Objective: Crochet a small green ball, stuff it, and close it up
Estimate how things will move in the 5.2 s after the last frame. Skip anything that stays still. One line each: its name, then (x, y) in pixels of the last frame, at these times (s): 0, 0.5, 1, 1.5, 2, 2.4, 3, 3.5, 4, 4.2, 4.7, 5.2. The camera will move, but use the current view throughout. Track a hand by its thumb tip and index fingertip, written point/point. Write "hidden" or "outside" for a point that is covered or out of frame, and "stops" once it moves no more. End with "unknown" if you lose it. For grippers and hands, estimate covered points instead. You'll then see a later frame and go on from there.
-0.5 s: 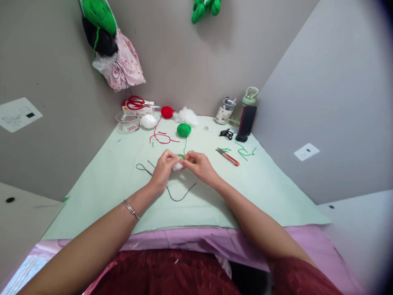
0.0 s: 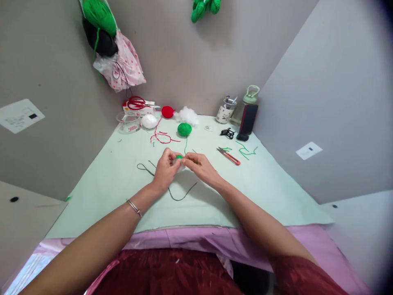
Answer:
left hand: (185, 160)/(174, 159) (185, 157)/(176, 159) (183, 157)/(176, 160) (183, 160)/(173, 158) (187, 157)/(177, 159) (183, 158)/(172, 158) (184, 156)/(173, 157) (185, 158)/(175, 160) (183, 159)/(175, 161) (186, 157)/(177, 161) (180, 154)/(180, 158) (182, 158)/(176, 158)

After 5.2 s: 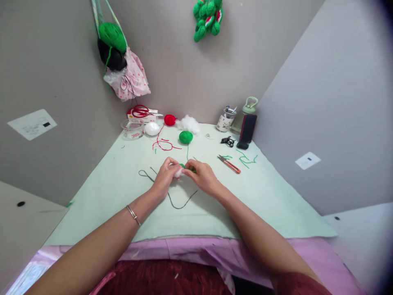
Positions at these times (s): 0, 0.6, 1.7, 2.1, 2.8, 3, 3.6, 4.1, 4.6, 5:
left hand: (183, 166)/(177, 165) (184, 164)/(181, 164) (185, 167)/(179, 165) (184, 167)/(176, 164) (185, 168)/(176, 165) (182, 168)/(176, 164) (185, 167)/(176, 164) (183, 162)/(185, 160) (184, 162)/(181, 168) (186, 168)/(177, 168)
right hand: (182, 171)/(187, 172) (184, 172)/(187, 178) (186, 170)/(189, 173) (184, 171)/(186, 175) (184, 171)/(186, 174) (182, 176)/(183, 176) (182, 170)/(185, 175) (188, 162)/(192, 168) (183, 167)/(190, 174) (184, 170)/(187, 177)

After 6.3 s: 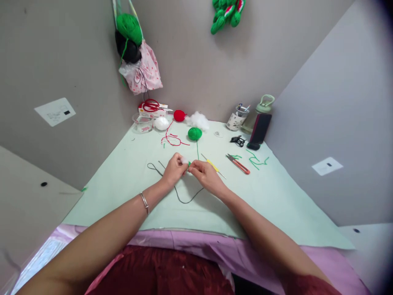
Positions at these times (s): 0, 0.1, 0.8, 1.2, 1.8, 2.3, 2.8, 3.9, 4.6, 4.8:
small wad of white stuffing: (184, 161) (182, 160) (192, 163) (192, 164) (190, 166) hidden hidden hidden hidden hidden
left hand: (189, 158)/(188, 155) (187, 157)/(186, 154) (193, 168)/(192, 162) (194, 161)/(194, 157) (192, 163)/(189, 159) (193, 160)/(192, 159) (194, 161)/(193, 158) (193, 162)/(186, 160) (194, 162)/(187, 160) (191, 158)/(187, 160)
right hand: (188, 168)/(190, 175) (189, 168)/(191, 172) (190, 161)/(196, 174) (190, 160)/(196, 170) (190, 159)/(193, 170) (189, 167)/(192, 173) (191, 160)/(201, 168) (190, 166)/(193, 171) (192, 164)/(199, 169) (186, 170)/(192, 173)

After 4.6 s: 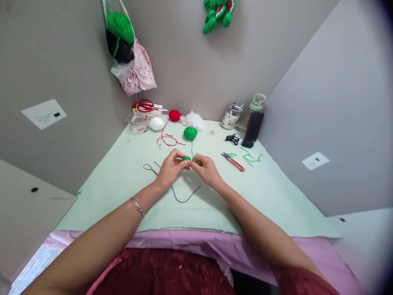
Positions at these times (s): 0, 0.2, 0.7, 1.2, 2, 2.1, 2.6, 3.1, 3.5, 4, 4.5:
small green crochet ball: (187, 159) (185, 161) (188, 159) (189, 162) (188, 158) (187, 158) (184, 157) (177, 152) (181, 155) (184, 159) (183, 159)
yellow-handled crochet hook: (208, 164) (208, 164) (208, 164) (208, 164) (208, 164) (208, 164) (208, 164) (206, 161) (204, 163) (203, 178) (206, 177)
left hand: (191, 161)/(184, 159) (187, 157)/(183, 159) (192, 160)/(185, 159) (190, 159)/(185, 160) (191, 161)/(187, 157) (191, 160)/(188, 157) (187, 156)/(182, 154) (183, 153)/(181, 149) (186, 157)/(182, 154) (189, 160)/(184, 158) (187, 161)/(184, 158)
right hand: (189, 163)/(196, 168) (183, 169)/(189, 172) (191, 160)/(194, 167) (186, 163)/(195, 170) (187, 158)/(197, 168) (188, 157)/(196, 168) (183, 165)/(182, 171) (207, 164)/(204, 158) (202, 161)/(201, 165) (189, 166)/(186, 174) (190, 163)/(189, 171)

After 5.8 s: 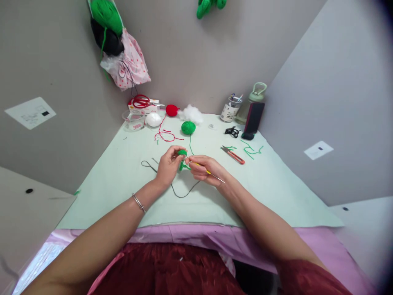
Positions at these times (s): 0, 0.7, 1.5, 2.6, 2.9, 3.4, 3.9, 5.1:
yellow-handled crochet hook: (206, 170) (203, 172) (207, 170) (198, 166) (200, 163) (201, 157) hidden (201, 171)
left hand: (185, 155)/(185, 150) (186, 156)/(181, 153) (186, 157)/(185, 153) (182, 150)/(177, 149) (186, 152)/(187, 147) (189, 154)/(186, 151) (186, 154)/(181, 152) (187, 159)/(184, 156)
right hand: (188, 158)/(187, 164) (187, 160)/(186, 166) (190, 158)/(190, 164) (189, 153)/(187, 159) (189, 150)/(189, 156) (186, 153)/(192, 161) (185, 161)/(186, 167) (188, 160)/(185, 167)

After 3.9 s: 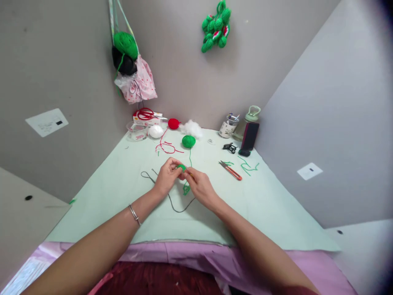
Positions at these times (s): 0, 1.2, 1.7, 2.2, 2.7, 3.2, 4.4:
yellow-handled crochet hook: hidden (200, 187) (200, 190) (200, 193) (211, 175) stops
right hand: (184, 174)/(185, 181) (187, 173)/(184, 181) (181, 178)/(182, 183) (185, 181)/(178, 190) (189, 171)/(189, 170) (188, 171)/(192, 170) (185, 173)/(187, 181)

